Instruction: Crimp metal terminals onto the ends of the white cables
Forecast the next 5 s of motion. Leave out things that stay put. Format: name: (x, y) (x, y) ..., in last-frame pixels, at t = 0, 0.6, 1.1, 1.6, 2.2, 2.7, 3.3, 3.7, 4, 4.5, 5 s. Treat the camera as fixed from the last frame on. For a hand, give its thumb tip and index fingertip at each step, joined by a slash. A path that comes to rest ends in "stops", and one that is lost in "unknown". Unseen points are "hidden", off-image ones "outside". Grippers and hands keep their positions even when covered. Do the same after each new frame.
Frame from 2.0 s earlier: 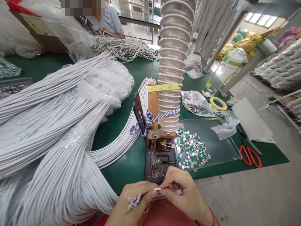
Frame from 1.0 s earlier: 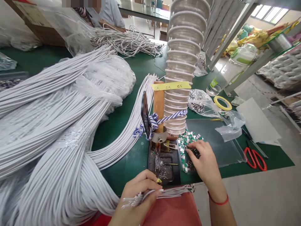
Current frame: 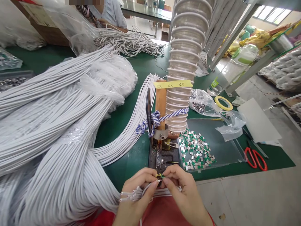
left hand: (156, 182)/(158, 190) (155, 179)/(156, 190) (156, 178)/(158, 188) (155, 179)/(157, 188) (154, 174)/(156, 183) (154, 176)/(156, 185) (153, 175)/(155, 185) (153, 177)/(156, 185) (153, 177)/(155, 186) (157, 179)/(159, 187) (155, 176)/(156, 192)
right hand: (163, 178)/(162, 179) (165, 180)/(161, 179) (164, 179)/(161, 177) (166, 177)/(164, 176) (164, 172)/(165, 178) (164, 173)/(166, 179) (163, 174)/(164, 182) (165, 173)/(166, 180) (159, 178)/(162, 187) (162, 173)/(160, 179) (163, 178)/(158, 173)

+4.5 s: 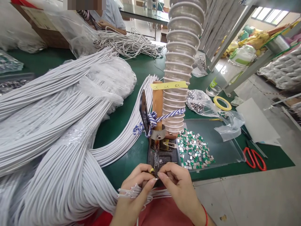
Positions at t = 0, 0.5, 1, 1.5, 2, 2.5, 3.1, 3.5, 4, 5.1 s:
bunch of white cables: (134, 191) (137, 191) (135, 192) (134, 190) (132, 192) (133, 196) (133, 190) (130, 191) (137, 216) (139, 216)
small green and metal connector: (157, 176) (159, 176) (159, 175) (157, 174) (156, 175) (157, 179) (157, 175) (151, 171) hidden hidden
left hand: (155, 179)/(158, 187) (153, 177)/(155, 192) (153, 177)/(158, 187) (152, 175)/(155, 185) (150, 177)/(153, 188) (151, 182)/(154, 193) (152, 175)/(154, 186) (149, 176)/(152, 186) (158, 198)/(162, 210) (162, 198)/(156, 223)
right hand: (160, 173)/(159, 180) (161, 178)/(156, 173) (163, 177)/(166, 174) (163, 174)/(162, 179) (163, 174)/(163, 181) (162, 181)/(161, 182) (162, 175)/(161, 181) (167, 175)/(166, 181) (162, 196)/(162, 199) (160, 202)/(162, 204)

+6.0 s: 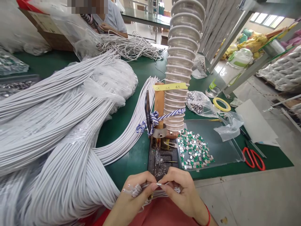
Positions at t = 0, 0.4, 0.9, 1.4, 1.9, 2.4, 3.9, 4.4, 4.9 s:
small green and metal connector: hidden hidden hidden (194, 155) (193, 157) (167, 180) (159, 175) stops
left hand: (157, 181)/(154, 194) (156, 184)/(156, 195) (159, 186)/(158, 198) (159, 188)/(165, 192) (158, 187)/(162, 192) (157, 184)/(159, 193) (153, 173)/(156, 183) stops
right hand: (161, 185)/(157, 188) (161, 188)/(157, 194) (167, 193)/(163, 202) (196, 153)/(197, 159) (196, 158)/(192, 160) (168, 178)/(169, 184) (164, 172)/(165, 180) stops

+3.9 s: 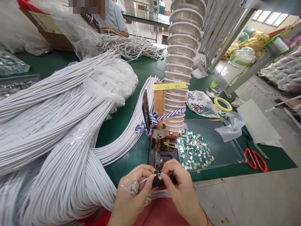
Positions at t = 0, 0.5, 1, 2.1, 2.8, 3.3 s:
right hand: (164, 174)/(165, 181) (163, 173)/(163, 180) (165, 174)/(164, 181) (162, 176)/(158, 170) (162, 177)/(161, 172) (164, 173)/(165, 179)

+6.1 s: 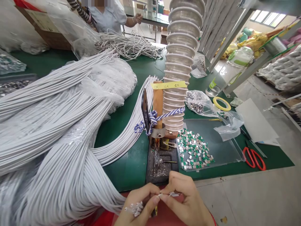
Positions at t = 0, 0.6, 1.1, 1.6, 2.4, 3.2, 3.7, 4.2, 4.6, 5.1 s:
bunch of white cables: (136, 208) (134, 193) (135, 194) (138, 196) (138, 195) (135, 192) (135, 194) (137, 196) (134, 193) (134, 192)
small green and metal connector: hidden hidden hidden hidden (175, 175) (159, 176) (159, 182) (162, 184) (159, 179) (158, 178)
left hand: (161, 195)/(161, 210) (157, 181)/(152, 197) (157, 183)/(157, 197) (160, 186)/(159, 201) (158, 185)/(161, 191) (154, 178)/(156, 187) (155, 182)/(157, 191) (157, 184)/(159, 194) (154, 180)/(157, 192) (153, 178)/(157, 191)
right hand: (160, 194)/(162, 205) (166, 176)/(162, 187) (163, 186)/(159, 193) (174, 183)/(172, 188) (172, 176)/(171, 177) (161, 181)/(159, 176) (162, 183)/(159, 189) (167, 187)/(162, 192) (161, 180)/(161, 181) (160, 180)/(162, 184)

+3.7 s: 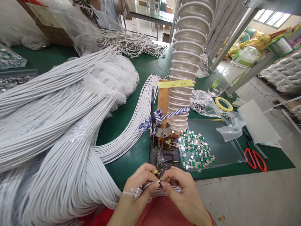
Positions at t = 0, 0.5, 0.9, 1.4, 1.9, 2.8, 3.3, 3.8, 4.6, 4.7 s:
small green and metal connector: (161, 181) (164, 183) (161, 178) (160, 177) (161, 178) (161, 174) stops
left hand: (157, 180)/(159, 190) (159, 183)/(161, 193) (156, 179)/(159, 191) (156, 177)/(159, 190) (154, 176)/(159, 187) (153, 173)/(159, 183) (152, 172)/(158, 184) (152, 175)/(158, 185) (155, 175)/(158, 185) (155, 176)/(158, 186)
right hand: (164, 182)/(161, 188) (168, 186)/(164, 191) (163, 179)/(163, 180) (162, 179)/(164, 183) (171, 172)/(172, 180) (166, 170)/(166, 178) (160, 176)/(164, 188) (162, 177)/(165, 188) (163, 172)/(160, 178) (163, 172)/(161, 181)

